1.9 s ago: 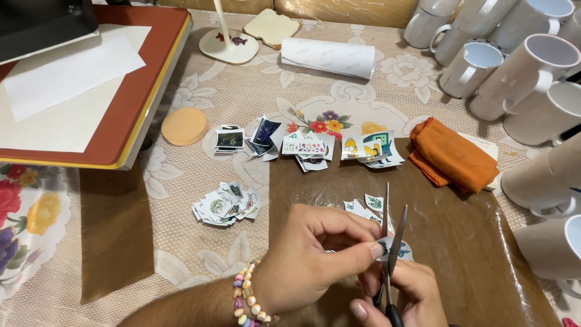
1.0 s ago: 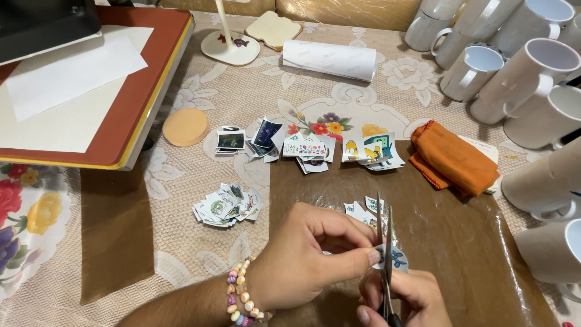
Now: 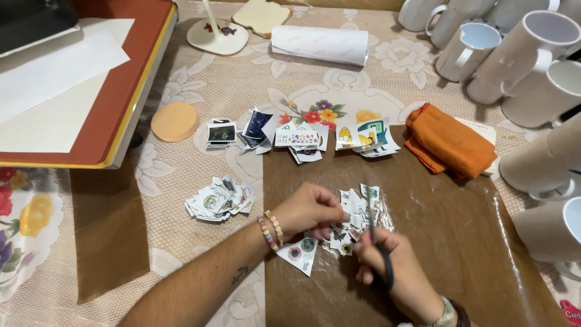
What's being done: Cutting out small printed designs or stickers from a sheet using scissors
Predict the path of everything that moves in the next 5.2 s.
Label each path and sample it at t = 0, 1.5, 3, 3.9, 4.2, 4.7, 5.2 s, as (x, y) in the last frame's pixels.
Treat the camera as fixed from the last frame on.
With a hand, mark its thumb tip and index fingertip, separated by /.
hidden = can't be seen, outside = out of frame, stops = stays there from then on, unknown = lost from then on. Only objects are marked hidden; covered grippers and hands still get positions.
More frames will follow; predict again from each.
black-handled scissors: (373, 236) (395, 250) (401, 261) (404, 255) (407, 256) stops
paper piece with pink flower design: (297, 253) (350, 260) (405, 203) (399, 205) (400, 206) (396, 209) (393, 213)
round green design cutout: (309, 244) hidden (425, 227) (425, 229) (429, 233) (428, 236) (428, 239)
left hand: (350, 217)/(342, 220) (346, 262)/(348, 260) (405, 223)/(395, 236) (401, 218)/(384, 234) (407, 228)/(386, 249) (402, 216)/(397, 221) (402, 222)/(396, 229)
right hand: (352, 246)/(363, 255) (359, 258)/(379, 264) (365, 284)/(384, 283) (367, 281)/(393, 285) (370, 282)/(391, 283) (372, 285)/(395, 288) (376, 283)/(393, 286)

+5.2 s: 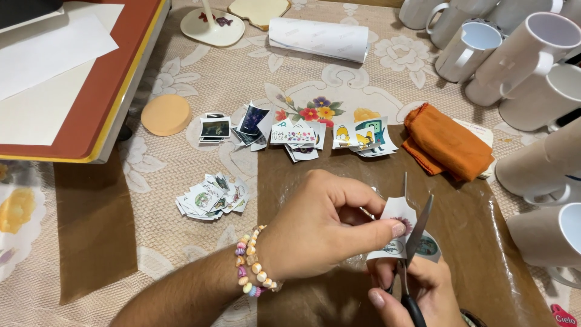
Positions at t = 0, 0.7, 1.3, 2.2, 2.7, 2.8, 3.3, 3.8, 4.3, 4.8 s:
black-handled scissors: (404, 263) (406, 264) (406, 261) (399, 240) (443, 226) (456, 223) (406, 269) (418, 260) (418, 258) (422, 257)
paper piece with pink flower design: (398, 225) (398, 230) (399, 230) (390, 213) (388, 218) (386, 222) (392, 210) (407, 224) stops
round green design cutout: (427, 246) (430, 247) (434, 241) (419, 216) hidden hidden hidden hidden hidden hidden
left hand: (401, 229)/(394, 235) (405, 234)/(389, 253) (406, 233)/(395, 251) (393, 218)/(389, 220) (395, 223)/(391, 225) (386, 230)/(385, 232) (397, 215)/(397, 210) (409, 228)/(416, 227) stops
right hand: (371, 288)/(388, 292) (375, 288)/(382, 288) (374, 282)/(391, 289) (369, 264)/(369, 260) (398, 237)/(395, 246) (408, 233)/(408, 240) (360, 296)/(374, 283) (366, 286)/(380, 278) (371, 283)/(388, 280) (366, 277)/(388, 281)

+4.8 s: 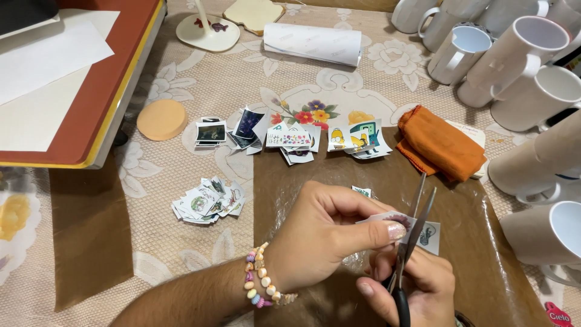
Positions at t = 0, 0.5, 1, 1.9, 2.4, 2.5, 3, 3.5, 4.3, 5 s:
black-handled scissors: (403, 258) (393, 243) (365, 233) (510, 251) (463, 236) (451, 235) (479, 245) stops
paper piece with pink flower design: (398, 224) (382, 206) (348, 200) (350, 215) (342, 220) stops
pile of small cut-out stickers: (347, 244) (347, 244) (347, 244) (347, 244) (347, 244) (347, 244) (357, 223) (343, 222) (334, 223) (334, 223)
pile of greenish cut-out stickers: (208, 201) (208, 201) (208, 201) (208, 201) (208, 201) (208, 201) (208, 201) (208, 201) (222, 198) (210, 170)
left hand: (399, 228)/(407, 232) (390, 213)/(382, 212) (344, 158)/(367, 183) (353, 225)/(352, 224) (342, 254)/(330, 198) (320, 275)/(302, 210) (343, 239)/(318, 193) (334, 191)/(333, 166) (227, 217)/(216, 188) (199, 189)/(216, 172)
right hand: (360, 279)/(382, 283) (354, 260)/(376, 274) (338, 246)/(353, 259) (428, 228)/(442, 239) (414, 243)/(429, 200) (417, 242)/(437, 211) (388, 222)/(385, 201) (348, 183)/(339, 176) (380, 179)/(375, 174) (380, 179)/(374, 175)

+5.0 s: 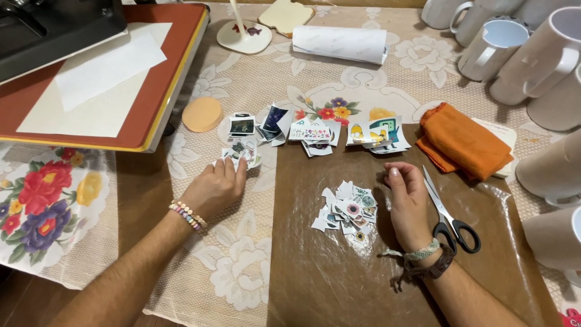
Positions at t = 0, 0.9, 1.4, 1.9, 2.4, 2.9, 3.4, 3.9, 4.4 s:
pile of small cut-out stickers: (347, 210) (346, 201) (343, 205) (328, 188) (290, 185) (301, 185) (293, 194) stops
pile of greenish cut-out stickers: (240, 157) (228, 162) stops
Homer Simpson sticker: (359, 134) (359, 134) (359, 134) (359, 134) (359, 134) (359, 134) (354, 128) (338, 224) (338, 217)
left hand: (230, 173)/(245, 160) (392, 249)/(401, 208) (389, 254)/(397, 227) (366, 214)/(374, 190) (318, 206)/(326, 184) (311, 202)/(314, 189) (333, 300)/(348, 246) (335, 237)/(350, 212) (338, 222)/(342, 216)
right hand: (392, 171)/(388, 167) (419, 170)/(400, 163) (435, 168)/(413, 161) (426, 166)/(407, 162) (403, 170)/(405, 162) (363, 159)/(367, 139) (367, 132)/(368, 140) (355, 235)/(348, 225) (445, 238)/(444, 219)

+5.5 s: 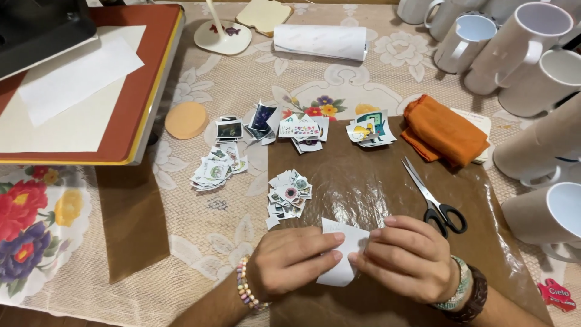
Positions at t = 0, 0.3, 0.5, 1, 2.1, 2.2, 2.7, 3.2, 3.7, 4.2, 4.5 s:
black-handled scissors: (428, 197) (428, 197) (428, 197) (428, 197) (430, 202) (436, 215) (381, 256) stops
Homer Simpson sticker: (343, 253) (359, 250) (362, 267) (367, 256) (360, 252) (356, 244) (367, 202) (373, 208) stops
left hand: (333, 257)/(335, 253) (347, 262)/(352, 258) (359, 256)/(364, 252) (357, 242)/(349, 267) (372, 252)/(367, 246) (370, 245)/(364, 242) (375, 208)/(368, 213) (378, 212)/(346, 230) (378, 211)/(341, 229) stops
right hand: (360, 257)/(355, 257) (389, 264)/(377, 257) (382, 257)/(381, 244) (382, 248)/(395, 210) (441, 232)/(440, 197) (436, 239)/(436, 208) (357, 282)/(366, 265) (355, 272)/(372, 269) stops

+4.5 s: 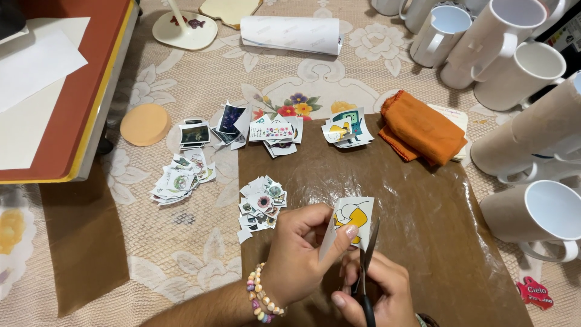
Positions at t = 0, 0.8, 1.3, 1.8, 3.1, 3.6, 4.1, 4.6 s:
black-handled scissors: (364, 265) (364, 264) (364, 264) (363, 262) (377, 253) (384, 254) (387, 256) (389, 254)
Homer Simpson sticker: (350, 223) (349, 224) (349, 224) (349, 224) (358, 237) (363, 245) (366, 249) (365, 242)
left hand: (354, 226)/(316, 248) (353, 225)/(318, 247) (353, 227)/(319, 248) (354, 227)/(326, 248) (368, 244)/(357, 255) (368, 252)/(369, 246) (372, 257)/(371, 252) (369, 248)/(359, 248)
right hand: (332, 293)/(351, 286) (331, 294)/(351, 287) (331, 292)/(351, 287) (332, 285)/(352, 289) (349, 274)/(360, 280) (357, 273)/(355, 256) (361, 272)/(359, 261) (363, 271)/(372, 277)

